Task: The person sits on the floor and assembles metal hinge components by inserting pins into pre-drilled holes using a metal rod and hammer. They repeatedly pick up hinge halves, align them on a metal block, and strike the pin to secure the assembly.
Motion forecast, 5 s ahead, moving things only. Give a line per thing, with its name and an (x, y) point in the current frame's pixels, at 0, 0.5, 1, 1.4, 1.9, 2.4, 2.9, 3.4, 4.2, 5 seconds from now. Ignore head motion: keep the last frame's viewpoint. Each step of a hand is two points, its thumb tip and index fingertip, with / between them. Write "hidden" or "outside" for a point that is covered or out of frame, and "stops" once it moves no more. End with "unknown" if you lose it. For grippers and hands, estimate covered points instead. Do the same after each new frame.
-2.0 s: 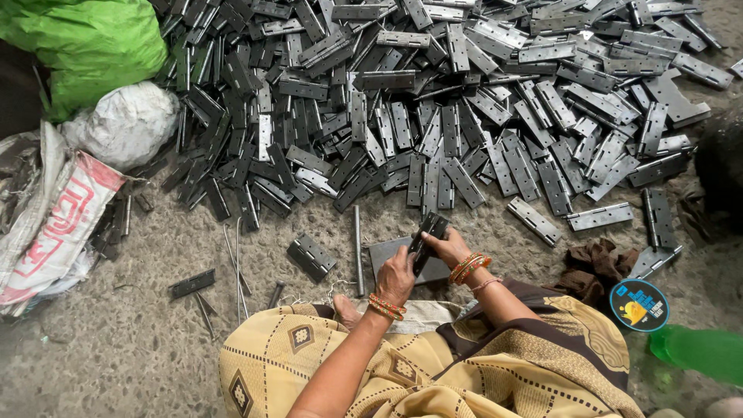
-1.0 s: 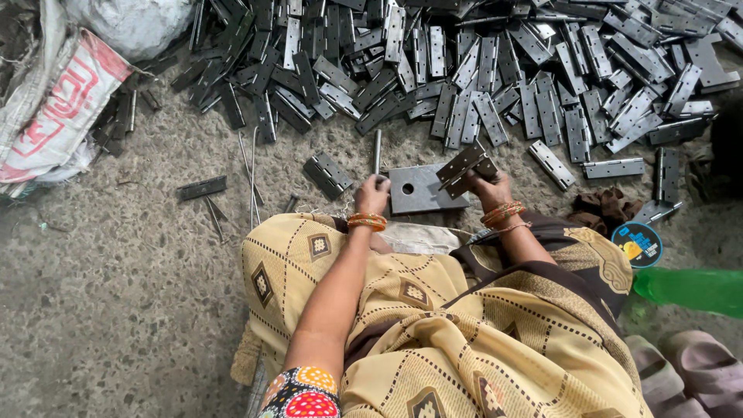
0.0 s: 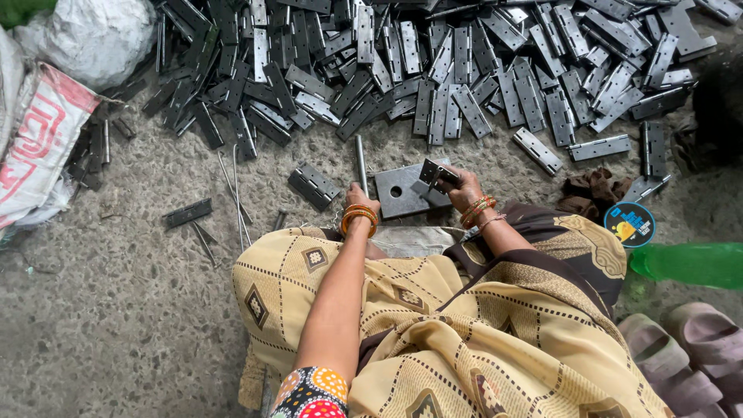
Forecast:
steel rod: (361, 170) (357, 129) (441, 167) (406, 164) (373, 194) (364, 181) stops
dark steel hinge: (438, 176) (435, 173) (430, 174) (431, 177) (439, 187) (432, 193) (327, 175) (338, 183) stops
left hand: (372, 202)/(358, 190) (362, 164)/(369, 171) (421, 192)/(414, 173) (395, 192)/(394, 189) (384, 210)/(373, 201) (421, 197)/(413, 187) (335, 188)/(329, 182) (367, 163)/(358, 155) (348, 129)/(337, 116) (393, 178)/(387, 170)
right hand: (437, 182)/(434, 167) (437, 182)/(431, 166) (433, 182)/(431, 168) (435, 182)/(428, 167) (446, 180)/(447, 179) (438, 181)/(438, 185) (464, 154)/(469, 145) (483, 132)/(482, 121) (449, 128)/(446, 121) (445, 142)/(445, 135)

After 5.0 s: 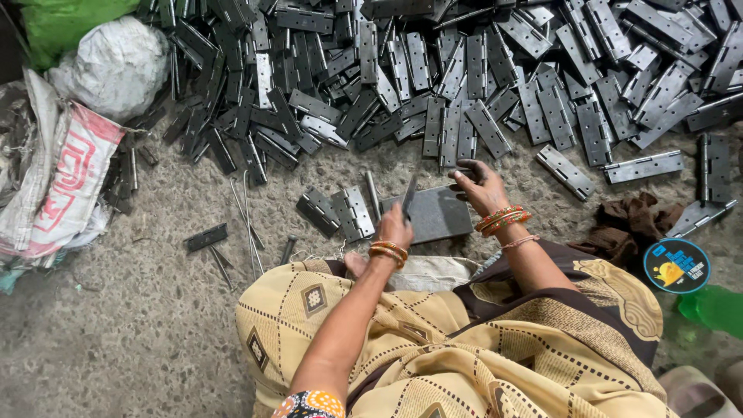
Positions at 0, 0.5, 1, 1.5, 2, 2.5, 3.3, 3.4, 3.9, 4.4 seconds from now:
steel rod: (375, 206) (375, 206) (375, 206) (375, 206) (375, 206) (375, 206) (375, 206) (375, 206) (377, 213) (390, 198)
dark steel hinge: (407, 197) (408, 170) (416, 198) (448, 204) (482, 193) (474, 192) stops
left hand: (404, 211)/(397, 204) (407, 186)/(405, 181) (416, 223)/(407, 219) (450, 238)/(437, 225) (374, 238)/(370, 228) (383, 233)/(369, 219) (381, 225)/(379, 221) (381, 222)/(381, 219) (374, 217)/(385, 222) (390, 217)/(387, 220)
right hand: (457, 174)/(458, 164) (451, 182)/(455, 171) (453, 182)/(456, 171) (448, 195)/(445, 195) (468, 192)/(485, 185) (465, 200)/(485, 186) (474, 196)/(485, 181) stops

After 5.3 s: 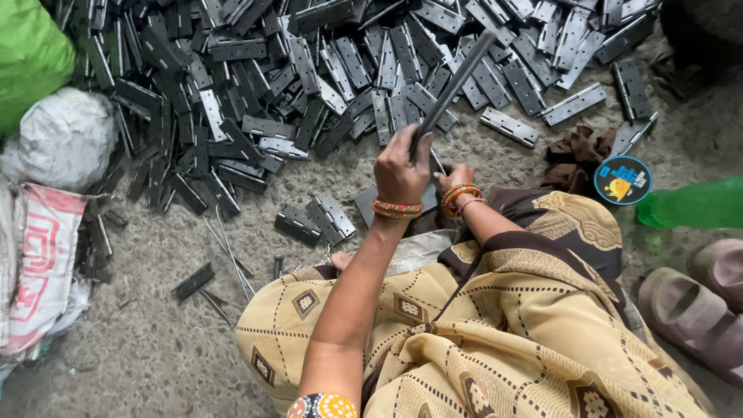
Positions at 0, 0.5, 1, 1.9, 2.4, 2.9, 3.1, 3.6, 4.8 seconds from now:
steel rod: (450, 91) (415, 157) (376, 186) (403, 191) (356, 179) (387, 196) (383, 210) (385, 199) (346, 173)
dark steel hinge: (438, 165) (428, 172) (429, 161) (419, 187) (414, 179) (415, 179) (415, 183) (416, 182) (376, 206)
left hand: (426, 135)/(418, 129) (401, 181)/(393, 183) (373, 204)/(373, 209) (399, 216)/(390, 222) (357, 215)/(352, 207) (376, 226)/(368, 221) (372, 231)/(370, 237) (377, 228)/(370, 227) (368, 208)/(365, 205)
right hand: (435, 172)/(440, 164) (431, 180)/(435, 172) (425, 177)/(436, 163) (453, 148)/(457, 148) (431, 182)/(442, 173) (430, 185)/(447, 183) (430, 187)/(446, 181) (432, 192)/(445, 187) (404, 205)/(401, 202)

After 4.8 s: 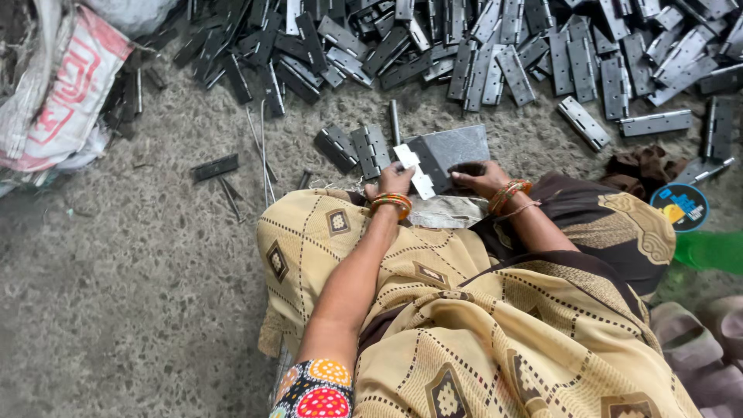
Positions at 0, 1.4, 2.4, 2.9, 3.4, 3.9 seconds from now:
dark steel hinge: (423, 167) (353, 140) stops
dark steel hinge: (477, 79) (499, 72) (449, 100) (450, 134) (443, 133) (435, 99)
left hand: (414, 167)/(411, 164) (486, 76)/(503, 46) (436, 109)/(427, 107) (441, 152)/(433, 144) (435, 149)/(426, 140) (437, 128)/(425, 114)
right hand: (456, 174)/(452, 170) (582, 82)/(583, 67) (519, 121)/(514, 112) (513, 126)/(508, 117) (510, 126)/(505, 117) (507, 128)/(500, 121)

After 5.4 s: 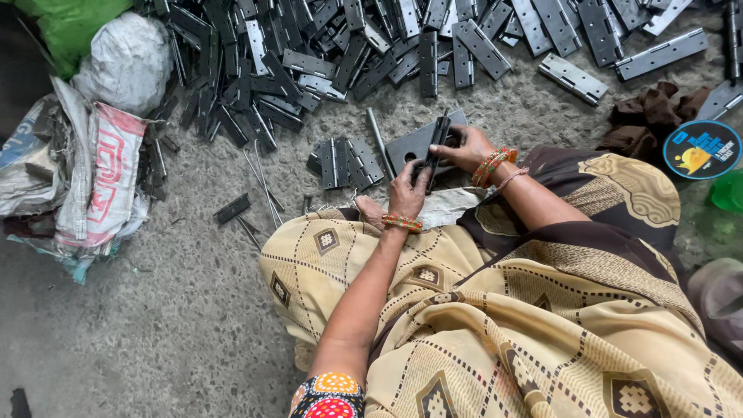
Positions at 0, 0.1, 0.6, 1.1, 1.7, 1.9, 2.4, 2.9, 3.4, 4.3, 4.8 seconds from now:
steel rod: (381, 144) (381, 144) (381, 144) (381, 144) (379, 149) (379, 148) (372, 146) (379, 148) (360, 116) (431, 165) (379, 104)
dark steel hinge: (433, 151) (433, 151) (433, 155) (433, 154) (448, 131) (449, 132) (439, 150) (457, 145) (469, 138) (475, 136) (453, 121)
left hand: (429, 169)/(423, 161) (427, 167)/(421, 160) (423, 165)/(426, 167) (417, 164)/(426, 165) (388, 177)/(376, 169) (384, 171)/(371, 166) (387, 178)/(374, 167) (389, 180)/(378, 169) (376, 154)/(377, 165) (421, 188)/(410, 195) (385, 151)/(388, 153)
right hand: (434, 150)/(439, 143) (434, 153)/(438, 143) (440, 155)/(441, 144) (442, 151)/(440, 143) (451, 127)/(448, 117) (445, 137)/(441, 124) (445, 171)/(436, 143) (469, 150)/(476, 124) (481, 146)/(491, 135) (474, 144)/(485, 136) (455, 126)/(457, 114)

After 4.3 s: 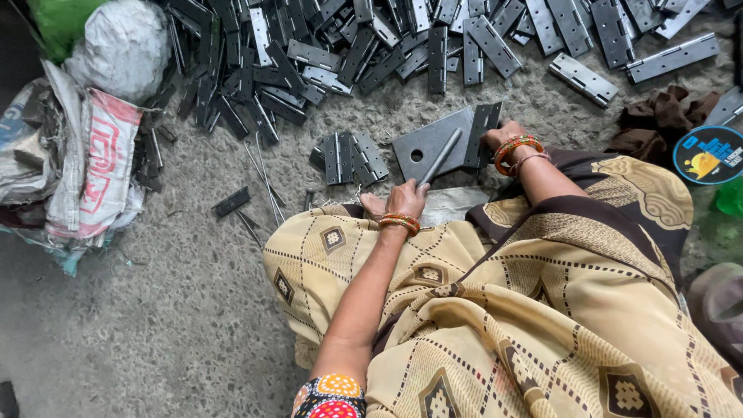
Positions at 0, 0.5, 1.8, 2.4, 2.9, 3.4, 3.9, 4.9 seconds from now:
steel rod: (438, 161) (390, 101) (455, 126) (445, 97) (388, 143) (388, 132) stops
dark steel hinge: (484, 134) (462, 118) (459, 128) (458, 127) (459, 123) (435, 161) (359, 142) (359, 142)
left hand: (426, 185)/(415, 191) (397, 147)/(398, 149) (445, 161)/(439, 155) (434, 142)/(430, 132) (395, 172)/(390, 169) (426, 165)/(424, 161) (399, 146)/(398, 138) (441, 92)/(428, 83)
right hand: (482, 141)/(493, 133) (465, 122)/(467, 110) (459, 130)/(455, 118) (460, 130)/(454, 115) (462, 123)/(464, 119) (439, 157)/(442, 149) (495, 87)/(496, 76) (514, 51)/(513, 39)

